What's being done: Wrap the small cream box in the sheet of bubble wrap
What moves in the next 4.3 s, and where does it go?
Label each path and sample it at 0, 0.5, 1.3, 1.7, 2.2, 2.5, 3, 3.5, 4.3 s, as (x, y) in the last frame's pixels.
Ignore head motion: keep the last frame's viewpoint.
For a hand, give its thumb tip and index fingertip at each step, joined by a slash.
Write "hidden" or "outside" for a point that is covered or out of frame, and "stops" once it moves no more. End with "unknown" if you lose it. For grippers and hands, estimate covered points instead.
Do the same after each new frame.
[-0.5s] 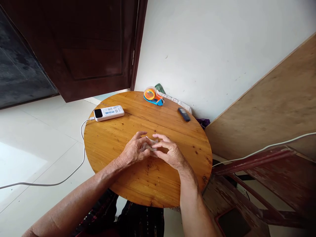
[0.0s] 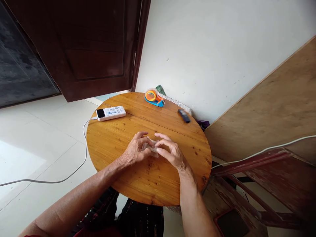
left hand: (148, 150)/(153, 146) (141, 135)/(141, 135) (148, 146)/(153, 144) (147, 147)/(152, 144) (142, 141)/(147, 139) (143, 142)/(148, 140) (146, 144)/(149, 140) (154, 154)/(149, 132) (157, 156)/(154, 131)
right hand: (157, 148)/(156, 147) (167, 138)/(166, 139) (159, 143)/(155, 141) (158, 143)/(153, 144) (156, 147)/(154, 142) (154, 148)/(153, 143) (156, 142)/(154, 146) (161, 140)/(159, 142) (165, 120)/(163, 119)

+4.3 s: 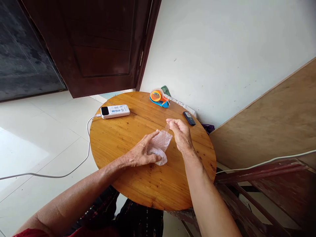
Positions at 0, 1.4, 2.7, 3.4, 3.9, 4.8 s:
pinkish bubble wrap sheet: (159, 147) (159, 146) (156, 141) (157, 146) (155, 155) (154, 150)
left hand: (160, 158)/(158, 132) (147, 140)/(151, 127) (139, 128)/(137, 122) (151, 155)/(155, 135) (150, 164)/(153, 140) (148, 172)/(154, 144)
right hand: (170, 121)/(167, 121) (166, 135)/(166, 138) (174, 136)/(176, 131) (169, 167)/(162, 158) (159, 159)/(159, 142) (164, 147)/(160, 142)

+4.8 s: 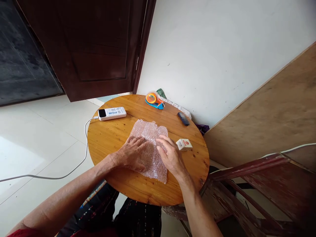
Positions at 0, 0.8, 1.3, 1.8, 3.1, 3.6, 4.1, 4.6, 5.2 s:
small cream box with red logo: (184, 144) (184, 144) (184, 144) (184, 144) (181, 142) (155, 145) (152, 147) stops
pinkish bubble wrap sheet: (150, 149) (151, 159) (147, 151) (153, 148) (151, 151) (149, 152) (149, 152) (149, 152) (150, 146)
left hand: (144, 170)/(150, 144) (142, 183)/(147, 155) (144, 178)/(149, 155) (141, 178)/(150, 155) (161, 179)/(160, 157) (146, 166)/(146, 153) (143, 168)/(146, 148) (134, 173)/(141, 160) (140, 157)/(141, 160)
right hand: (159, 146)/(155, 141) (160, 124)/(157, 127) (158, 122)/(158, 130) (167, 128)/(163, 124) (178, 142)/(180, 132) (155, 150)/(154, 135) (155, 153)/(154, 140) (155, 154)/(153, 141) (152, 154)/(153, 139)

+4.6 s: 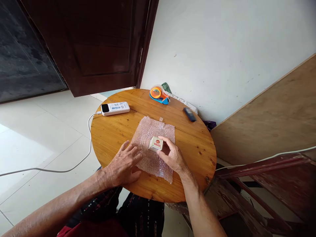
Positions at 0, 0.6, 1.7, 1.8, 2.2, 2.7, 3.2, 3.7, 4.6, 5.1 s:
pinkish bubble wrap sheet: (153, 149) (155, 142) (158, 138) (158, 140) (158, 140) (158, 136) (156, 136) (154, 135) (165, 141) (164, 140)
left hand: (138, 169)/(145, 156) (144, 154)/(145, 156) (151, 139)/(152, 140) (151, 140)/(151, 141) (151, 140)/(151, 140) (154, 140)/(154, 139) (139, 137)/(142, 135) (139, 138)/(139, 132) (154, 145)/(153, 148) (157, 146)/(156, 147)
right hand: (159, 151)/(157, 137) (157, 150)/(157, 135) (162, 142)/(163, 145) (162, 143)/(163, 146) (163, 144)/(164, 147) (158, 150)/(150, 148) (154, 150)/(150, 146) (153, 148)/(150, 146) (179, 149)/(180, 143) (168, 148)/(175, 140)

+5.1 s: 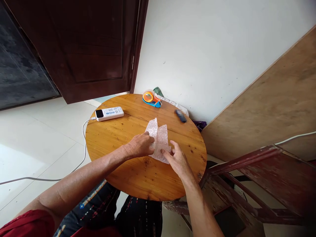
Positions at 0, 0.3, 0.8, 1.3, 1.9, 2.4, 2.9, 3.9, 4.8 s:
pinkish bubble wrap sheet: (158, 141) (158, 142) (155, 138) (153, 136) (152, 140) (153, 136) (153, 144) (150, 144) (151, 142)
left hand: (152, 147)/(150, 148) (152, 149)/(152, 148) (155, 146)/(153, 148) (152, 144)/(152, 135) (149, 150)/(155, 138) (149, 151)/(154, 143) (149, 148)/(146, 140) (149, 145)/(145, 147) (152, 139)/(151, 138)
right hand: (162, 149)/(168, 140) (162, 149)/(166, 140) (154, 142)/(156, 134) (151, 151)/(153, 133) (162, 141)/(163, 138) (154, 132)/(156, 132) (156, 143)/(154, 142) (152, 142)/(151, 145) (154, 133)/(150, 134)

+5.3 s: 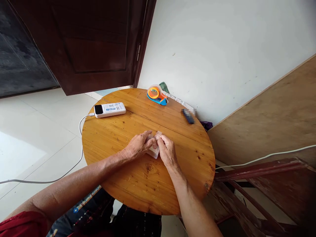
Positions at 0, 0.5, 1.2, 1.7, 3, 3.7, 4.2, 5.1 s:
left hand: (153, 139)/(152, 133) (151, 149)/(154, 140) (154, 150)/(153, 141) (153, 150)/(153, 144) (150, 149)/(154, 142) (145, 150)/(154, 143) (143, 143)/(150, 132) (146, 144)/(152, 140)
right hand: (157, 136)/(157, 145) (156, 136)/(152, 139) (157, 145)/(152, 144) (160, 144)/(156, 144) (161, 143)/(158, 138) (159, 144)/(153, 145) (159, 148)/(155, 142) (155, 147)/(151, 145)

